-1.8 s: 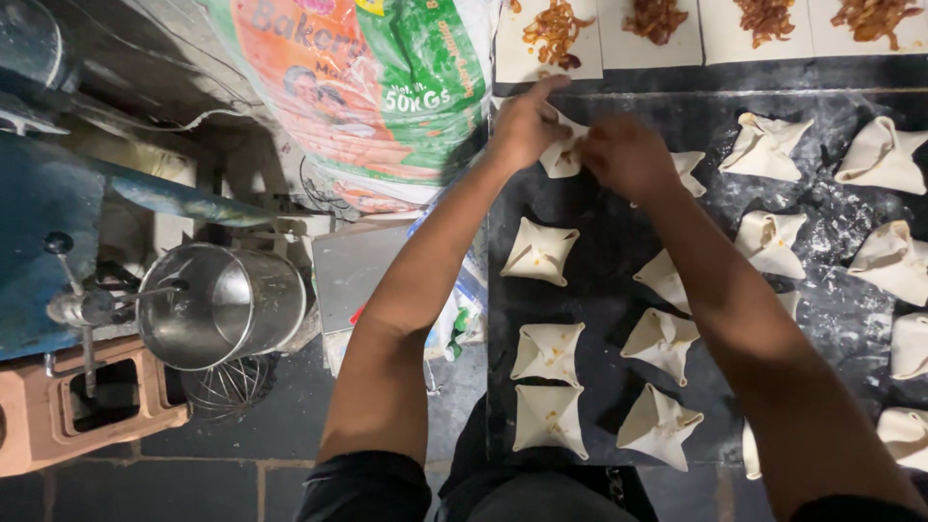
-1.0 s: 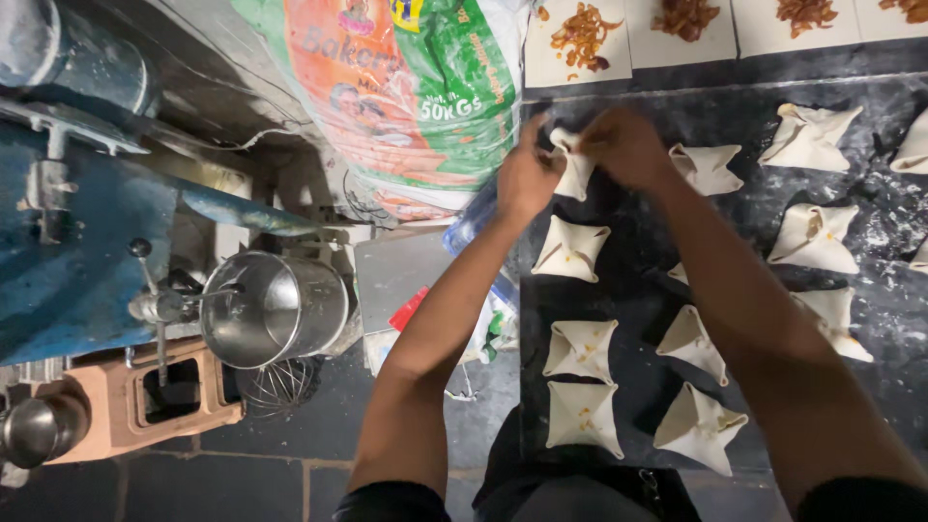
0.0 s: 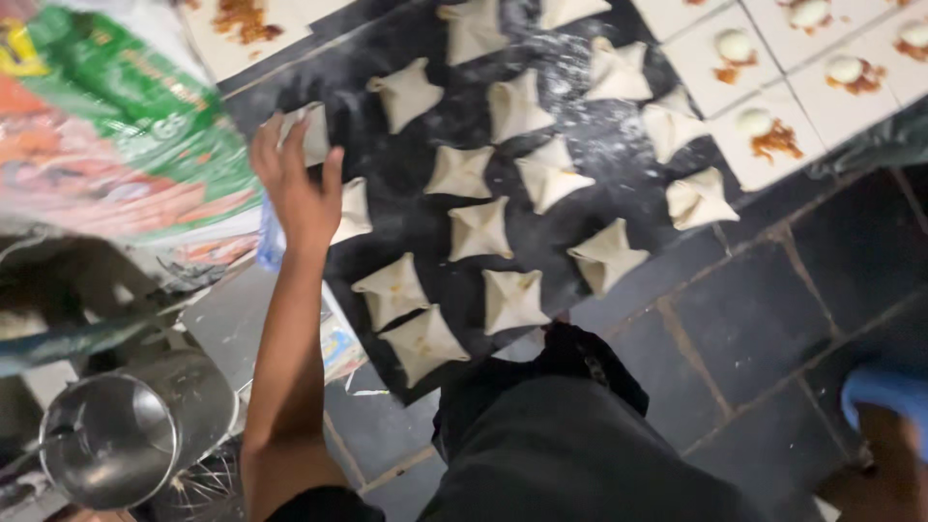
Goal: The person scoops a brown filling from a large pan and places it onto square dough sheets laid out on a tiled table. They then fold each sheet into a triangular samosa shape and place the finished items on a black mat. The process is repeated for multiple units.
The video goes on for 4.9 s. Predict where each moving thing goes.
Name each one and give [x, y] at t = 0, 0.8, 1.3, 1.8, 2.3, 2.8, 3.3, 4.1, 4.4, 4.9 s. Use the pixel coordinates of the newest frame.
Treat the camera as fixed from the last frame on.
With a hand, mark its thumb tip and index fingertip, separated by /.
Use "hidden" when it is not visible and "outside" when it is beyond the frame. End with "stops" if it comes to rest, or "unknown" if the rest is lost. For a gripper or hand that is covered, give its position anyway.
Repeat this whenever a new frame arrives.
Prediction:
dough sheet with egg and filling: [766, 135] [766, 135] [741, 138] [750, 136] [743, 140] [767, 133] [763, 133] [756, 129] [756, 130] [758, 154]
left hand: [339, 152]/[304, 122] [711, 227]/[713, 200] [706, 197]/[700, 188] [720, 155]/[714, 143] [704, 151]/[683, 113] [721, 142]/[706, 114] [717, 142]/[694, 118] [744, 145]/[747, 106] [748, 174]/[767, 120] [725, 174]/[702, 152]
right hand: [849, 392]/[856, 388] [760, 172]/[759, 161] [739, 104]/[727, 89] [741, 114]/[739, 108] [710, 143]/[707, 134] [742, 147]/[738, 126] [755, 141]/[751, 129] [707, 118]/[696, 114] [685, 128]/[669, 120] [714, 143]/[707, 138]

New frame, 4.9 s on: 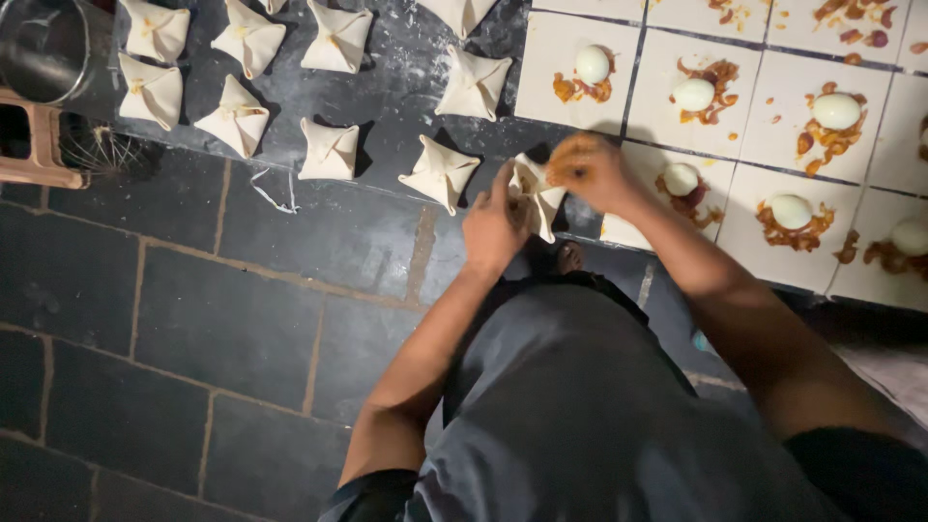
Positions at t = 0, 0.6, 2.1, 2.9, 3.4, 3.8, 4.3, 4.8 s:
dough sheet with egg and filling: [674, 194] [674, 194] [677, 202] [674, 209] [666, 198] [648, 203] [643, 217] [649, 222]
left hand: [529, 206]/[510, 161] [524, 208]/[506, 167] [656, 206]/[671, 197] [673, 196]/[671, 172] [671, 226]/[682, 166] [623, 227]/[661, 198] [627, 218]/[595, 177] [647, 226]/[631, 172]
right hand: [549, 175]/[549, 166] [605, 194]/[614, 181] [698, 198]/[704, 186] [694, 269]/[689, 252] [667, 197]/[672, 186] [640, 146]/[644, 142] [643, 216]/[650, 202] [657, 220]/[662, 203]

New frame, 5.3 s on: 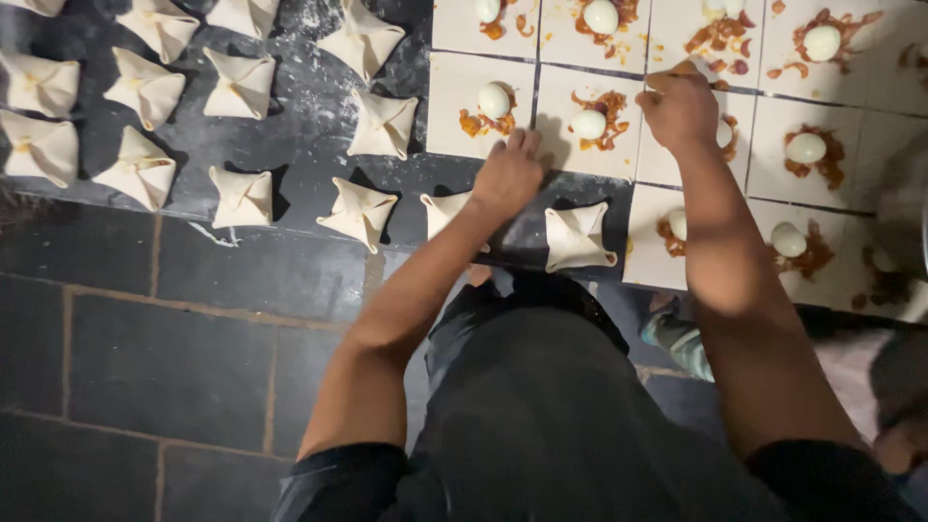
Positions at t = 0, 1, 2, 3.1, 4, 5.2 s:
dough sheet with egg and filling: [589, 123] [598, 126] [565, 137] [570, 144] stops
dough sheet with egg and filling: [481, 107] [481, 107] [481, 107] [482, 110] [479, 112] [473, 130]
left hand: [536, 176]/[543, 168] [586, 129]/[589, 72] [538, 139]/[516, 100] [449, 152]/[457, 129] [493, 131]/[509, 73] [452, 153]/[451, 112]
right hand: [636, 91]/[642, 81] [621, 172]/[622, 170] [572, 134]/[570, 128] [521, 99]/[525, 92] [511, 126]/[511, 114] [599, 49]/[607, 21]

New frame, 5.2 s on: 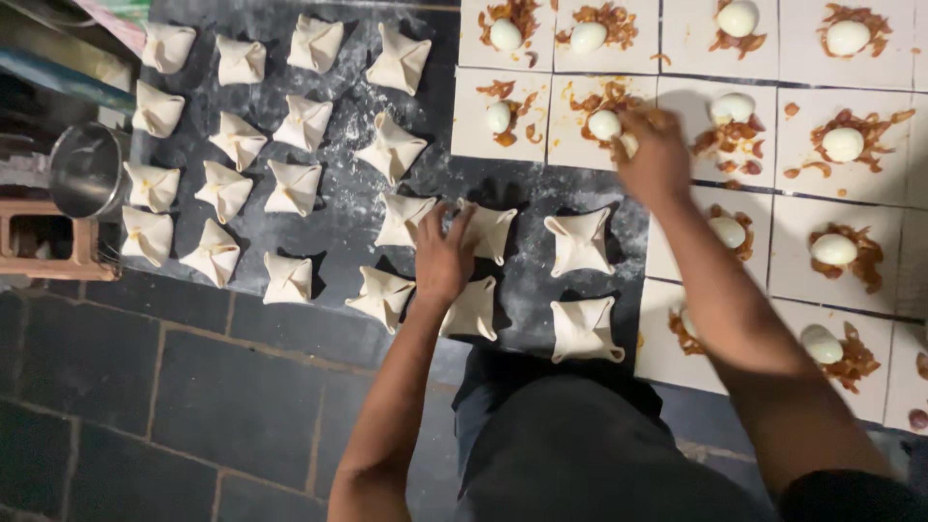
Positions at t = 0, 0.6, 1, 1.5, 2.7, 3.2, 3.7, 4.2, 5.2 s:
dough sheet with egg and filling: [600, 122] [604, 124] [607, 130] [604, 124] [576, 164] [595, 162] stops
left hand: [474, 241]/[472, 206] [565, 149]/[580, 124] [602, 122]/[596, 67] [604, 131]/[607, 72] [560, 166]/[541, 128] [502, 172]/[519, 144] [485, 147]/[492, 123] [517, 110]/[517, 63] [508, 152]/[514, 104]
right hand: [617, 143]/[624, 119] [635, 108]/[639, 100] [607, 126]/[616, 112] [635, 149]/[627, 140] [577, 197]/[580, 177] [592, 152]/[597, 139] [553, 94]/[559, 86] [548, 144]/[545, 118] [530, 115]/[538, 107]

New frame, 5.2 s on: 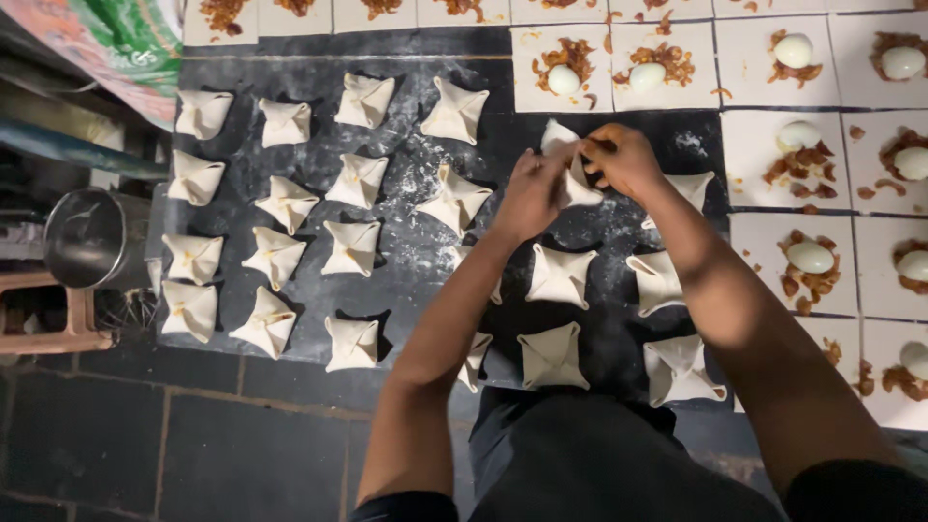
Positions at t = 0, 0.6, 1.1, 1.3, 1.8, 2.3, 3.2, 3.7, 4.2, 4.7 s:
dough sheet with egg and filling: [567, 164] [549, 200] [587, 220] stops
dough sheet with egg and filling: [563, 70] [563, 70] [563, 70] [563, 70] [566, 72] [577, 65] [580, 65] [560, 120] [556, 137] [499, 144]
left hand: [565, 191]/[574, 145] [539, 194]/[519, 159] [581, 215]/[569, 182] [540, 170]/[537, 148] [541, 101]/[545, 78] [572, 52]/outside [600, 90]/[597, 27] [547, 141]/[542, 100] [546, 144]/[526, 100] [486, 154]/[483, 128]
right hand: [578, 152]/[583, 143] [554, 196]/[556, 183] [596, 97]/[603, 75] [603, 66]/[610, 48] [617, 43]/[618, 37] [591, 46]/[596, 37] [601, 76]/[601, 69] [564, 97]/[566, 90] [578, 130]/[565, 123] [644, 60]/[650, 57]

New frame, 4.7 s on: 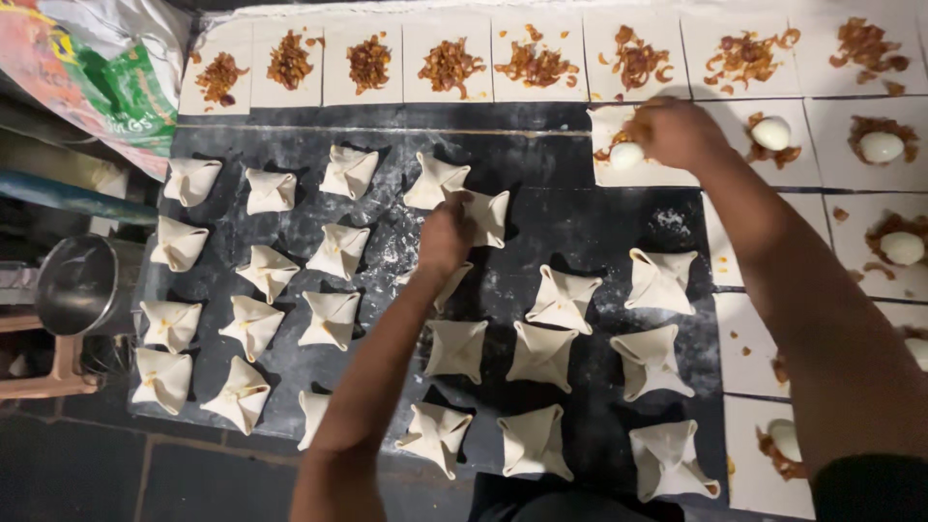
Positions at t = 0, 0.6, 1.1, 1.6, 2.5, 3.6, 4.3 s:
dough sheet with egg and filling: [641, 146] [643, 146] [646, 146] [660, 150] [620, 191] [577, 182] [577, 182]
left hand: [472, 221]/[469, 196] [586, 191]/[596, 173] [621, 128]/[608, 94] [652, 158]/[660, 108] [602, 176]/[569, 139] [693, 272]/[693, 262] [738, 217]/[752, 176]
right hand: [628, 131]/[634, 128] [682, 117]/[686, 113] [638, 148]/[641, 138] [670, 179]/[664, 165] [617, 194]/[617, 188] [797, 191]/[803, 191] [770, 238]/[785, 213]

